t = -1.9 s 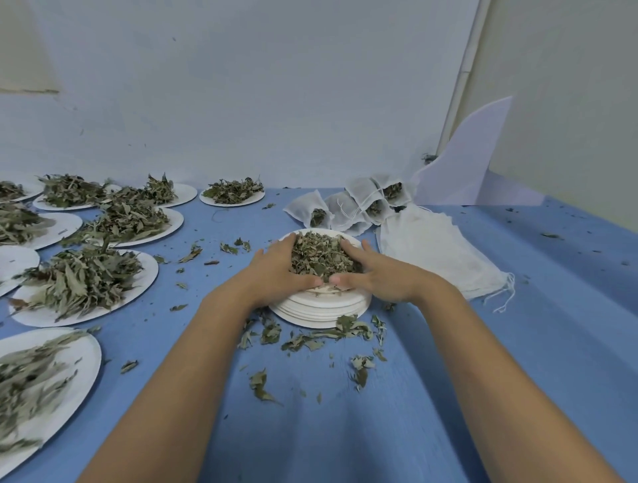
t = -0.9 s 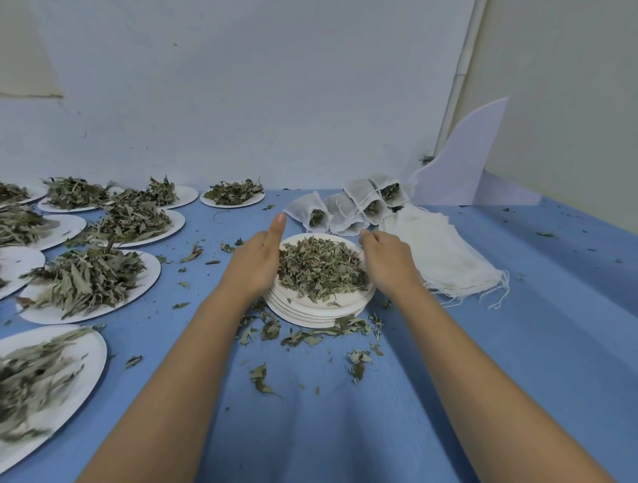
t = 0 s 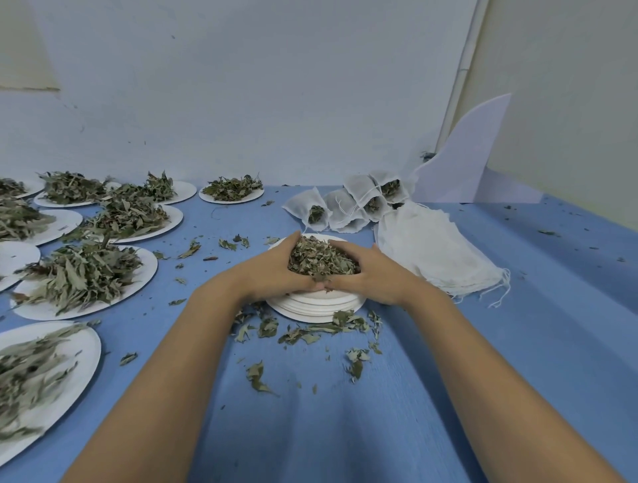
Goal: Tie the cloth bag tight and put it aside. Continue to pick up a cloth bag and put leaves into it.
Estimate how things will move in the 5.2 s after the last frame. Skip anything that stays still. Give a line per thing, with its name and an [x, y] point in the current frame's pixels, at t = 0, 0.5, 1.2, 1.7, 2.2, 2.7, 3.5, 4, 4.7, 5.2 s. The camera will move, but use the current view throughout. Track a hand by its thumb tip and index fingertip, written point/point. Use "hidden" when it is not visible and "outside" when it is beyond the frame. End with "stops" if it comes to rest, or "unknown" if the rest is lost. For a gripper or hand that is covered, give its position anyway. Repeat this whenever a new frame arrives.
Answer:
white drawstring cloth bag: [436, 245] [436, 245] [436, 232] [398, 207] [269, 174] [264, 194] [299, 189] [291, 205] [301, 193] [286, 204]
bunch of crushed dried leaves: [321, 258] [338, 260] [304, 264] stops
left hand: [327, 281]/[302, 226] [358, 285]/[334, 207] [374, 217]/[373, 217] [371, 199]/[371, 201] [235, 174]/[229, 183] [247, 195]/[249, 195] [315, 196]/[304, 176] [262, 175]/[265, 160] [288, 176]/[296, 172] [254, 193]/[271, 168]
right hand: [320, 278]/[325, 240] [416, 247]/[414, 236] [420, 256]/[416, 272] [419, 247]/[415, 211] [365, 199]/[359, 180] [303, 210]/[302, 211] [309, 186]/[310, 191] [321, 196]/[326, 188] [310, 186]/[303, 196] [296, 218]/[290, 190]

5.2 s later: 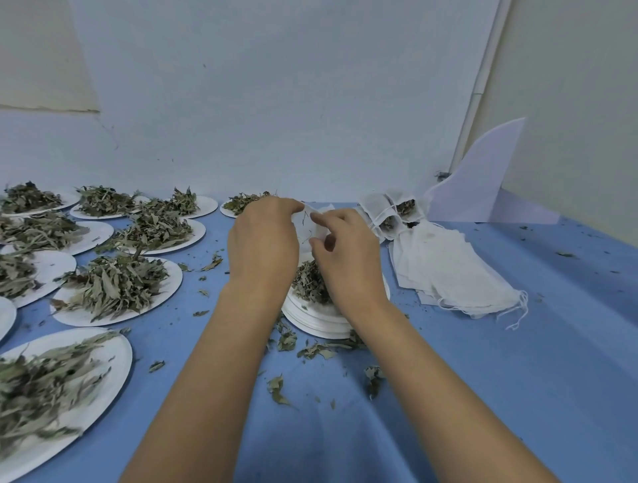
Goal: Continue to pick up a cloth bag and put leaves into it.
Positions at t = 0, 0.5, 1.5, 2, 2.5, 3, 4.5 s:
white drawstring cloth bag: [310, 224] [315, 228] [301, 227] [302, 233] [299, 227] [304, 233] [323, 216]
bunch of crushed dried leaves: [310, 282] [310, 282] [317, 277] [335, 266] [337, 264] [340, 248] [331, 252]
left hand: [279, 212]/[294, 189] [285, 233]/[297, 207] [277, 234]/[282, 212] [284, 241]/[282, 210] [287, 239]/[278, 206] [299, 247]/[286, 208] [310, 253]/[304, 221]
right hand: [316, 237]/[311, 209] [302, 247]/[306, 215] [322, 267]/[321, 254] [347, 235]/[348, 229] [350, 240]/[352, 234] [356, 232]/[359, 223] [344, 235]/[339, 215]

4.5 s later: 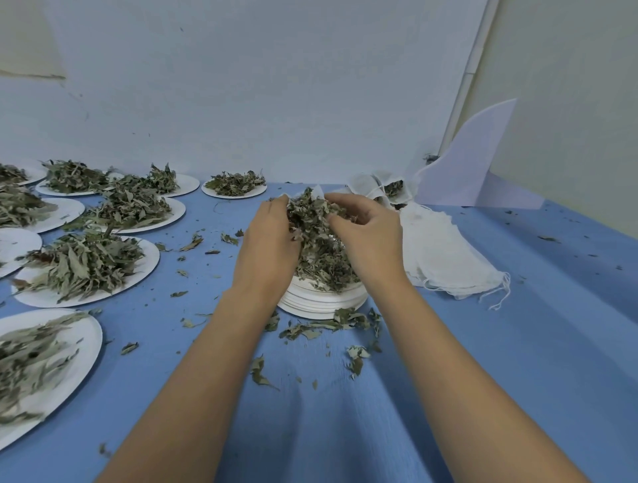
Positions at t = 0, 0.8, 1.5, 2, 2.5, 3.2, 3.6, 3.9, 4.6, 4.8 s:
white drawstring cloth bag: [308, 194] [302, 218] [259, 234] [302, 209] hidden hidden [262, 241] [265, 237] [259, 234] [259, 228]
bunch of crushed dried leaves: [315, 229] [327, 228] [324, 235] [322, 238] [317, 229] [321, 239] [329, 239] [326, 236] [321, 234] [315, 236]
left hand: [294, 233]/[288, 199] [295, 236]/[293, 192] [315, 243]/[327, 213] [291, 232]/[295, 187] [295, 237]/[299, 198] [304, 241]/[307, 199] [313, 251]/[332, 209] [317, 245]/[330, 210] [342, 227]/[312, 211] [322, 227]/[307, 213]
right hand: [330, 213]/[325, 192] [337, 217]/[342, 198] [333, 232]/[327, 216] [344, 229]/[335, 208] [300, 229]/[294, 210] [319, 218]/[316, 208] [339, 227]/[324, 211] [342, 224]/[343, 211] [342, 208]/[315, 217] [331, 204]/[305, 216]

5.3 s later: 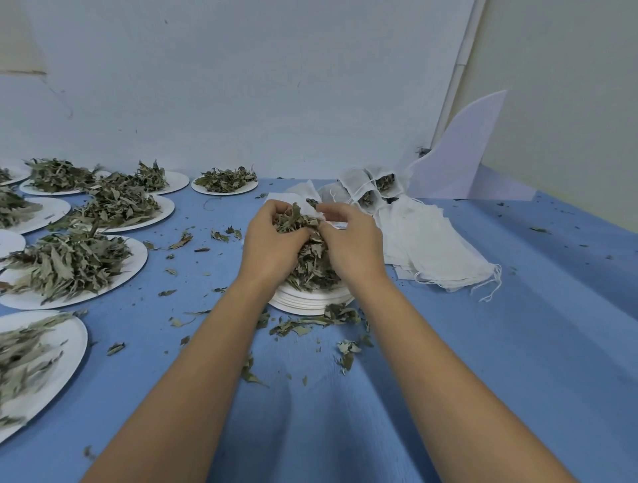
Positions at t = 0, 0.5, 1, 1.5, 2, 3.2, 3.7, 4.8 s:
white drawstring cloth bag: [292, 202] [309, 214] [307, 210] [285, 214] [303, 205] [290, 194] [290, 198] [295, 186]
bunch of crushed dried leaves: [304, 231] [306, 243] [308, 244] [300, 249] [304, 247] [299, 247] [304, 263] [304, 263]
left hand: [310, 223]/[299, 211] [296, 222]/[290, 207] [306, 209]/[309, 209] [281, 216]/[282, 212] [298, 212]/[310, 207] [295, 201]/[283, 197] [305, 213]/[296, 198] [300, 205]/[307, 193]
right hand: [324, 220]/[315, 205] [317, 222]/[311, 217] [331, 220]/[324, 215] [312, 221]/[297, 214] [318, 215]/[317, 210] [304, 215]/[320, 209] [325, 207]/[311, 196] [310, 205]/[322, 201]

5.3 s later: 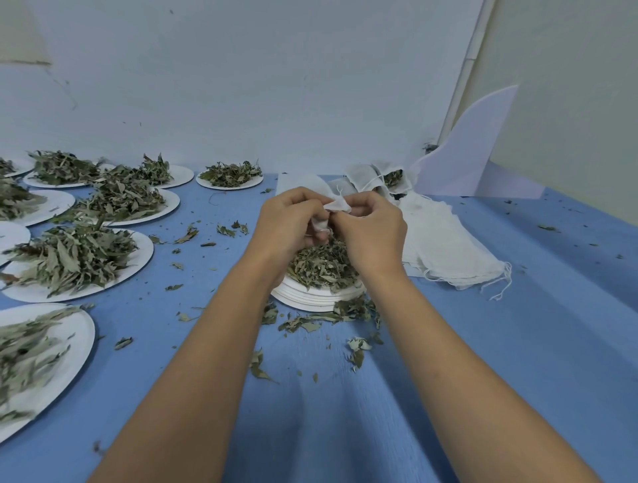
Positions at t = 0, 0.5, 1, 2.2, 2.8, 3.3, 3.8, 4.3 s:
white drawstring cloth bag: [311, 192] [303, 185] [296, 190] [295, 204] [284, 194] [278, 210] [253, 214] [256, 203]
bunch of crushed dried leaves: [322, 264] [322, 264] [322, 264] [310, 241] [327, 239] [343, 244] [329, 247] [323, 245]
left hand: [321, 218]/[334, 210] [310, 196]/[300, 186] [292, 202]/[289, 192] [283, 188]/[281, 186] [306, 194]/[310, 196] [346, 235]/[343, 205] [329, 215]/[314, 202] [317, 217]/[307, 208]
right hand: [328, 206]/[338, 201] [319, 202]/[313, 195] [311, 206]/[306, 205] [325, 225]/[327, 215] [321, 210]/[325, 205] [337, 209]/[346, 204] [331, 196]/[315, 215] [345, 212]/[334, 208]

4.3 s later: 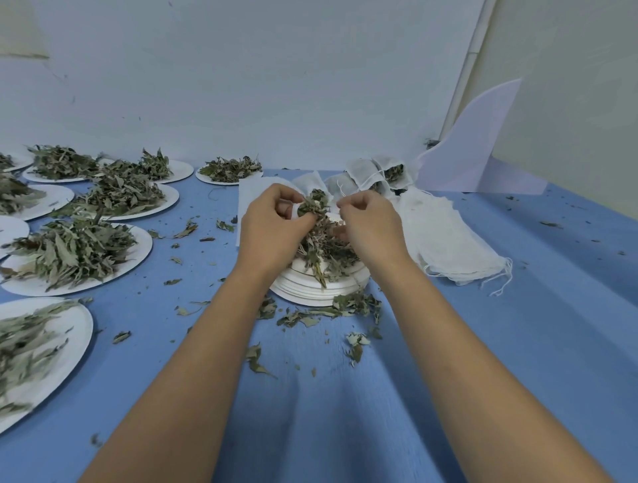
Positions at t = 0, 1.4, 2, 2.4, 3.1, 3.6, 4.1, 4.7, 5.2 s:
white drawstring cloth bag: [255, 197] [300, 186] [307, 193] [316, 197] [308, 193] [303, 196] [306, 207] [276, 188] [281, 188]
bunch of crushed dried leaves: [322, 239] [324, 248] [325, 254] [325, 254] [325, 254] [325, 254] [324, 249] [312, 241] [309, 236]
left hand: [316, 212]/[306, 202] [321, 192]/[315, 194] [309, 201]/[303, 195] [323, 231]/[316, 195] [318, 209]/[300, 198] [286, 208]/[281, 190] [281, 191]/[283, 178] [249, 168]/[246, 172] [272, 192]/[259, 181]
right hand: [345, 206]/[334, 203] [334, 207]/[326, 203] [326, 210]/[320, 207] [338, 208]/[330, 206] [323, 207]/[320, 203] [316, 210]/[314, 211] [329, 239]/[352, 239] [301, 272]/[325, 218] [323, 259]/[319, 235]

